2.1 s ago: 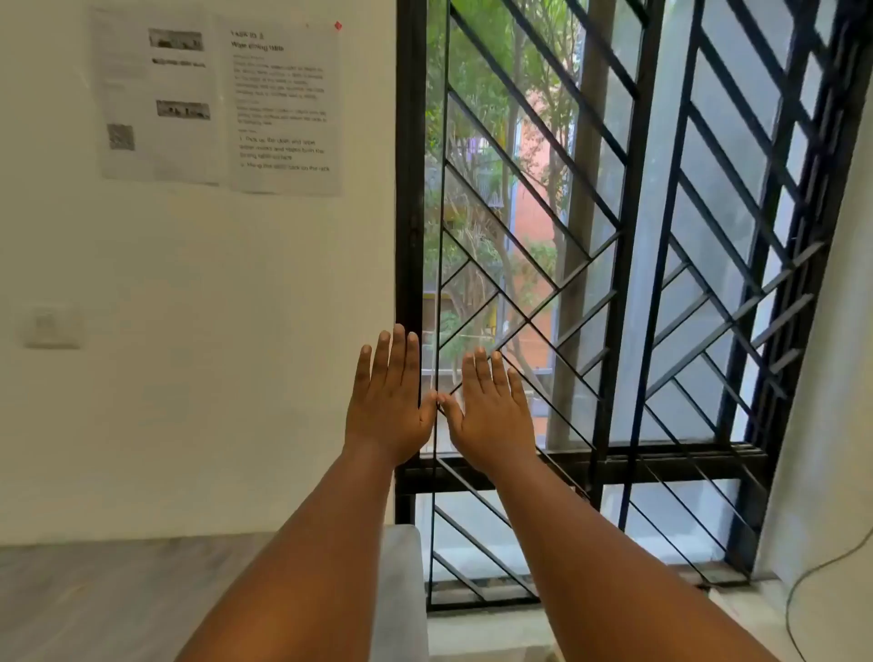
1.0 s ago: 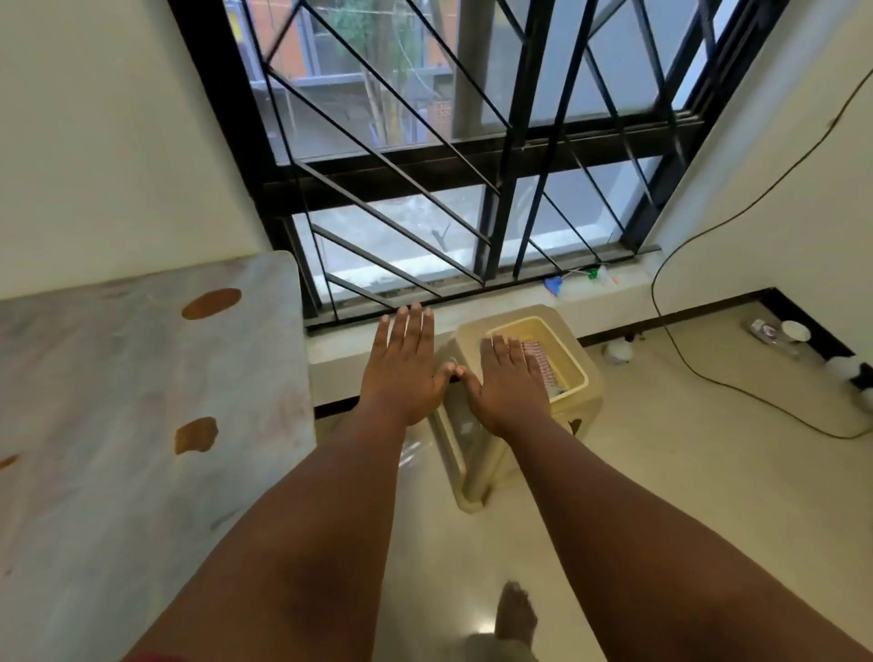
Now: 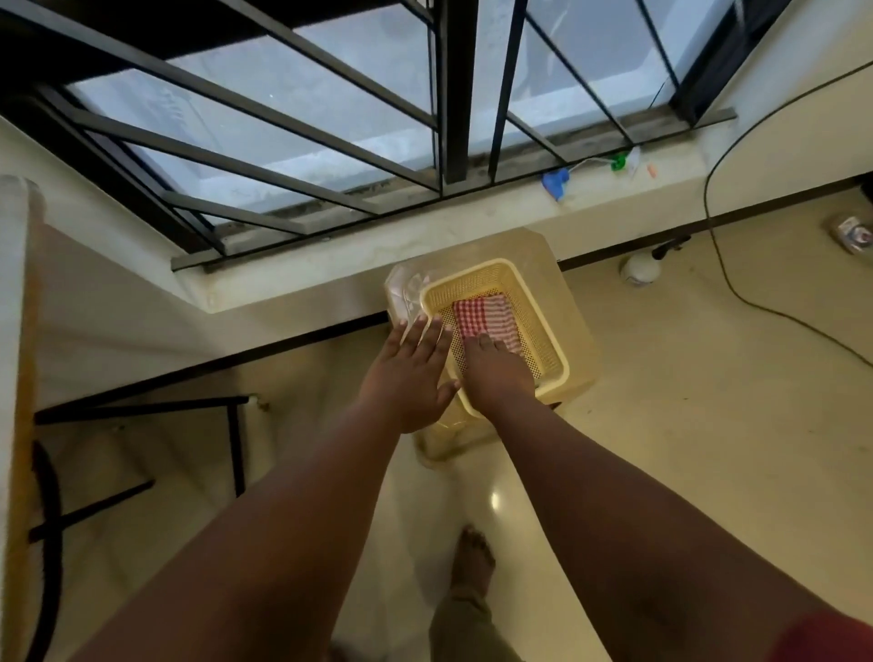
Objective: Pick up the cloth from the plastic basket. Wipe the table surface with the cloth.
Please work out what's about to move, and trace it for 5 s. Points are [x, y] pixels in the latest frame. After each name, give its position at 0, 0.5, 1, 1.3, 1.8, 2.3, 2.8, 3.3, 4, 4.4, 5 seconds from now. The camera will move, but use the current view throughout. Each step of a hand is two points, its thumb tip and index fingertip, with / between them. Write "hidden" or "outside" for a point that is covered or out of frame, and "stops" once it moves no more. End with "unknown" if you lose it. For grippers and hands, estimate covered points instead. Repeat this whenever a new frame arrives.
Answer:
red and white checkered cloth: [487, 325] [489, 327] [454, 319] [262, 404] outside outside outside outside outside outside outside
left hand: [461, 375]/[449, 320] [458, 376]/[451, 324] [418, 397]/[402, 332] [245, 487]/[209, 397] outside outside outside outside outside outside outside
right hand: [468, 370]/[471, 337] [471, 373]/[467, 349] [479, 357]/[452, 318] [314, 463]/[252, 419] outside outside outside outside outside outside outside

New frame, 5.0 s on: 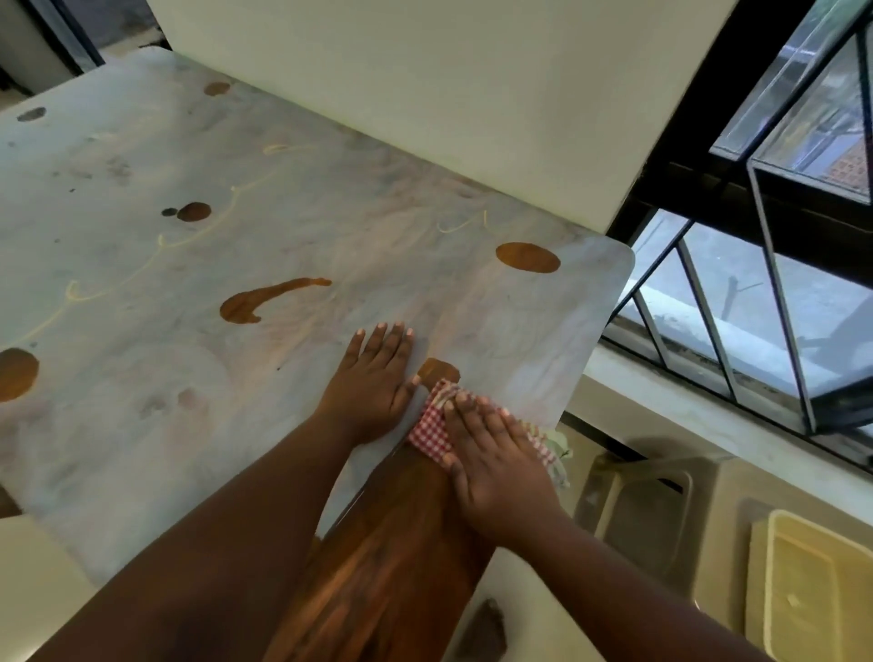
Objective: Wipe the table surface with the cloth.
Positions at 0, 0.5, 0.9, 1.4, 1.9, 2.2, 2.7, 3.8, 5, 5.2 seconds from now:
red and white checkered cloth: [471, 430] [562, 274] [574, 243] [570, 254] [491, 370] [380, 537] outside [311, 551] [498, 269] [512, 248]
left hand: [416, 375]/[406, 326] [430, 345]/[422, 301] [427, 343]/[423, 301] [427, 342]/[424, 300] [423, 340]/[421, 305] [414, 363]/[419, 326] [396, 379]/[406, 336] [379, 345]/[391, 311] [442, 265]/[438, 232] [458, 251]/[452, 220]
right hand: [445, 458]/[451, 402] [551, 289]/[556, 256] [568, 253]/[571, 226] [553, 265]/[558, 237] [455, 384]/[456, 340] [325, 564]/[338, 500] outside/[209, 636] [257, 561]/[283, 500] [463, 269]/[472, 240] [480, 247]/[486, 218]

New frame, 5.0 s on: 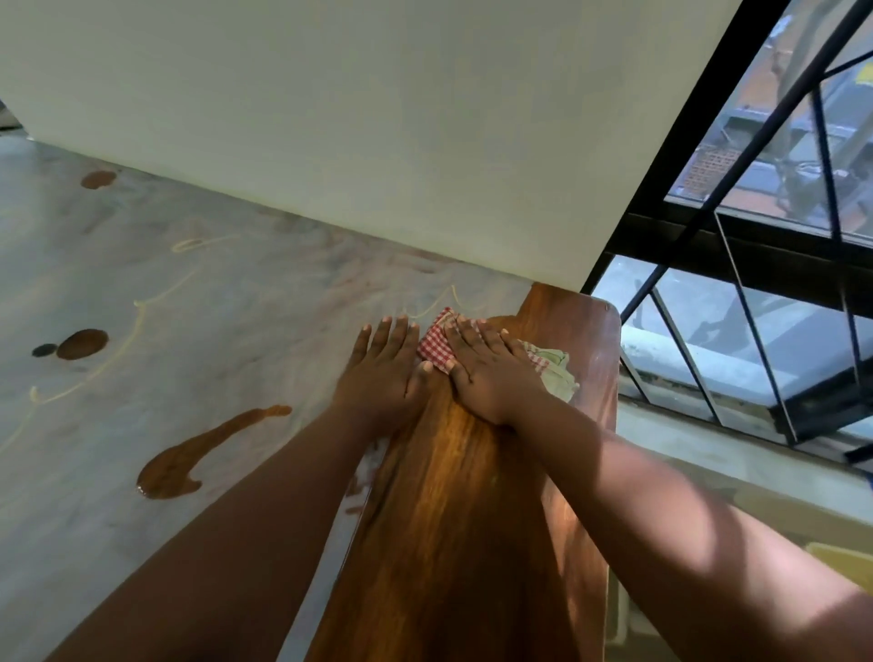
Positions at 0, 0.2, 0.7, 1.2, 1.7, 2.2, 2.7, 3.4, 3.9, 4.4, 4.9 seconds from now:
red and white checkered cloth: [488, 352] [495, 323] [489, 282] [491, 282] [449, 323] [406, 419] [313, 601] outside outside outside outside
left hand: [427, 362]/[411, 320] [442, 342]/[424, 303] [433, 333]/[414, 297] [354, 394]/[345, 342] [344, 404]/[344, 357] [335, 408]/[338, 368] [266, 491]/[281, 433] [126, 604]/[149, 509] [69, 598]/[84, 518] stops
right hand: [450, 359]/[450, 322] [460, 329]/[458, 293] [467, 294]/[458, 265] [464, 292]/[457, 263] [412, 333]/[407, 298] [350, 431]/[355, 382] [244, 619]/[271, 535] outside outside outside outside

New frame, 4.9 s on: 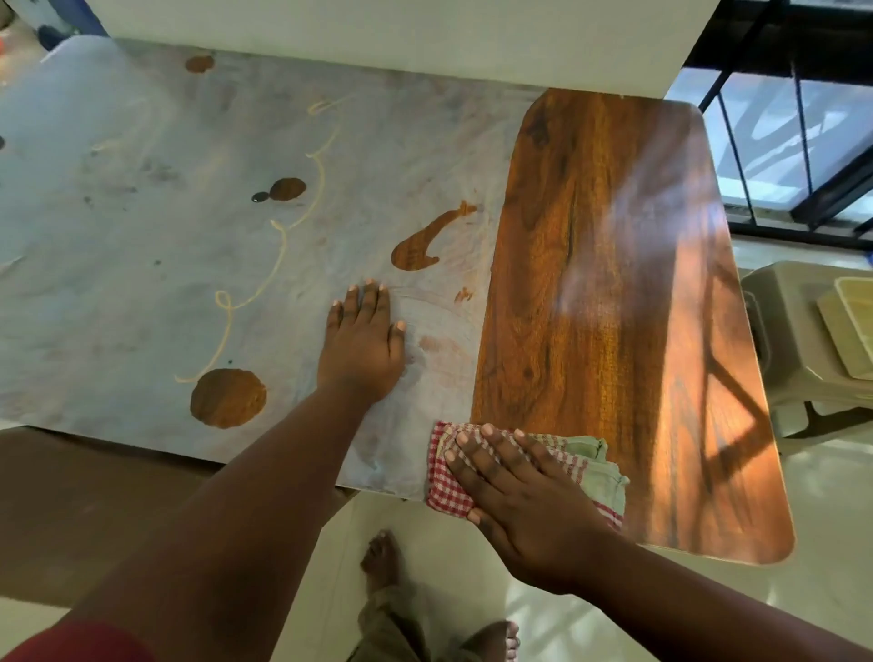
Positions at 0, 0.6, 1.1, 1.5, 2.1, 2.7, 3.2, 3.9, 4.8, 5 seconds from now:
red and white checkered cloth: [521, 475] [462, 469] [464, 408] [466, 287] [483, 182] [488, 103] [486, 91] [527, 98] [420, 85] [419, 85]
left hand: [394, 320]/[376, 283] [386, 308]/[368, 267] [359, 276]/[346, 237] [375, 224]/[363, 189] [413, 168]/[399, 142] [415, 159]/[401, 132] [413, 157]/[401, 132] [414, 157]/[403, 133] [419, 160]/[404, 133] [396, 150]/[384, 127]
right hand: [473, 510]/[458, 454] [416, 495]/[403, 443] [419, 429]/[412, 383] [429, 302]/[421, 264] [447, 190]/[442, 164] [459, 111]/[455, 88] [460, 97]/[454, 78] [499, 100]/[498, 79] [392, 87]/[389, 69] [392, 89]/[389, 71]

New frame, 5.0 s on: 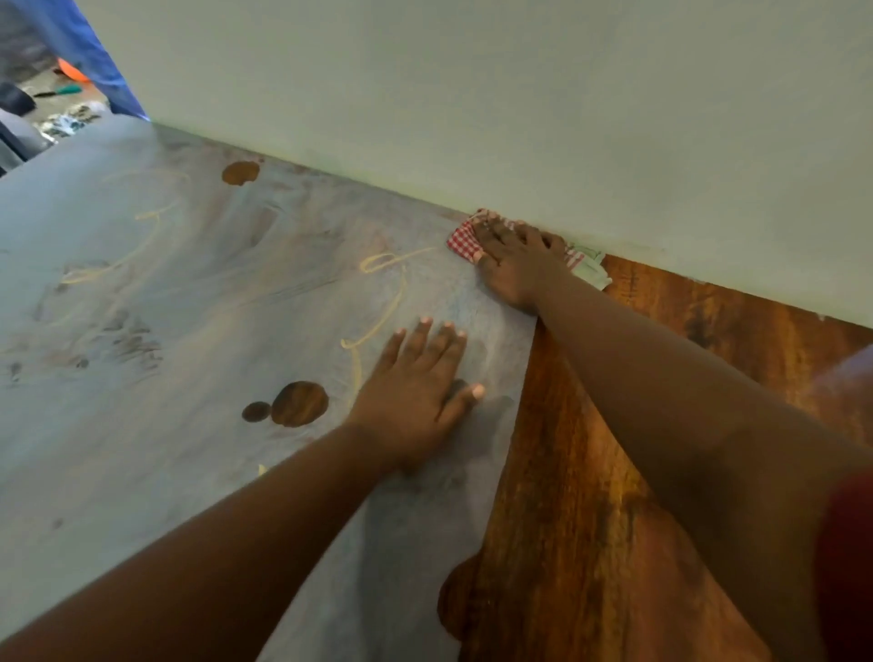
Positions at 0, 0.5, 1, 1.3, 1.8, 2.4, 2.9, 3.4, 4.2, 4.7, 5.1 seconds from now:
red and white checkered cloth: [518, 250] [512, 291] [489, 425] [468, 510] outside outside outside outside outside [296, 498] [338, 415]
left hand: [477, 385]/[462, 325] [428, 380]/[418, 321] [385, 470]/[384, 399] [350, 555]/[356, 469] outside/[297, 569] outside/[253, 582] [181, 657]/[231, 562] [96, 638]/[147, 531] [55, 642]/[121, 521] [97, 612]/[133, 512] [82, 619]/[127, 515]
right hand: [480, 252]/[479, 222] [468, 293]/[469, 257] [426, 433]/[428, 376] [397, 525]/[401, 452] outside outside outside outside outside/[138, 610] [248, 501]/[255, 434] [293, 418]/[304, 365]

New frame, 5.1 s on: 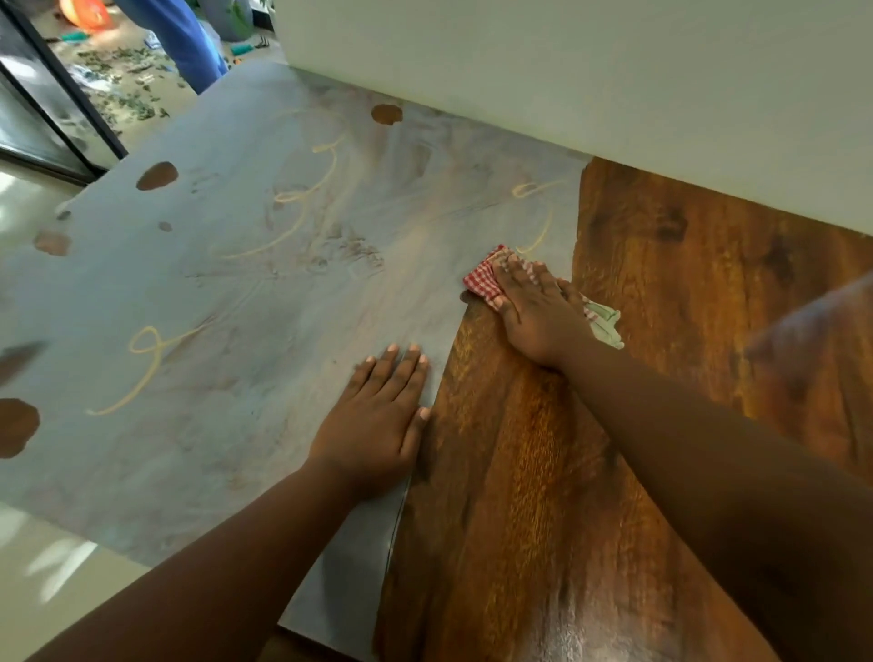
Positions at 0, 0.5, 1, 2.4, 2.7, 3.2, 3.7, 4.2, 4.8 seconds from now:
red and white checkered cloth: [536, 295] [532, 320] [483, 539] [469, 551] [509, 355] [542, 220] [549, 155] [555, 155] [577, 163]
left hand: [427, 405]/[424, 350] [425, 399]/[423, 346] [425, 401]/[424, 350] [421, 347]/[416, 335] [420, 308]/[399, 275] [463, 251]/[443, 211] stops
right hand: [502, 297]/[501, 260] [492, 325]/[488, 284] [429, 580]/[396, 508] [427, 618]/[379, 564] [473, 384]/[445, 345] [513, 234]/[493, 205] [529, 164]/[514, 142] [534, 161]/[523, 139] [548, 165]/[544, 143]

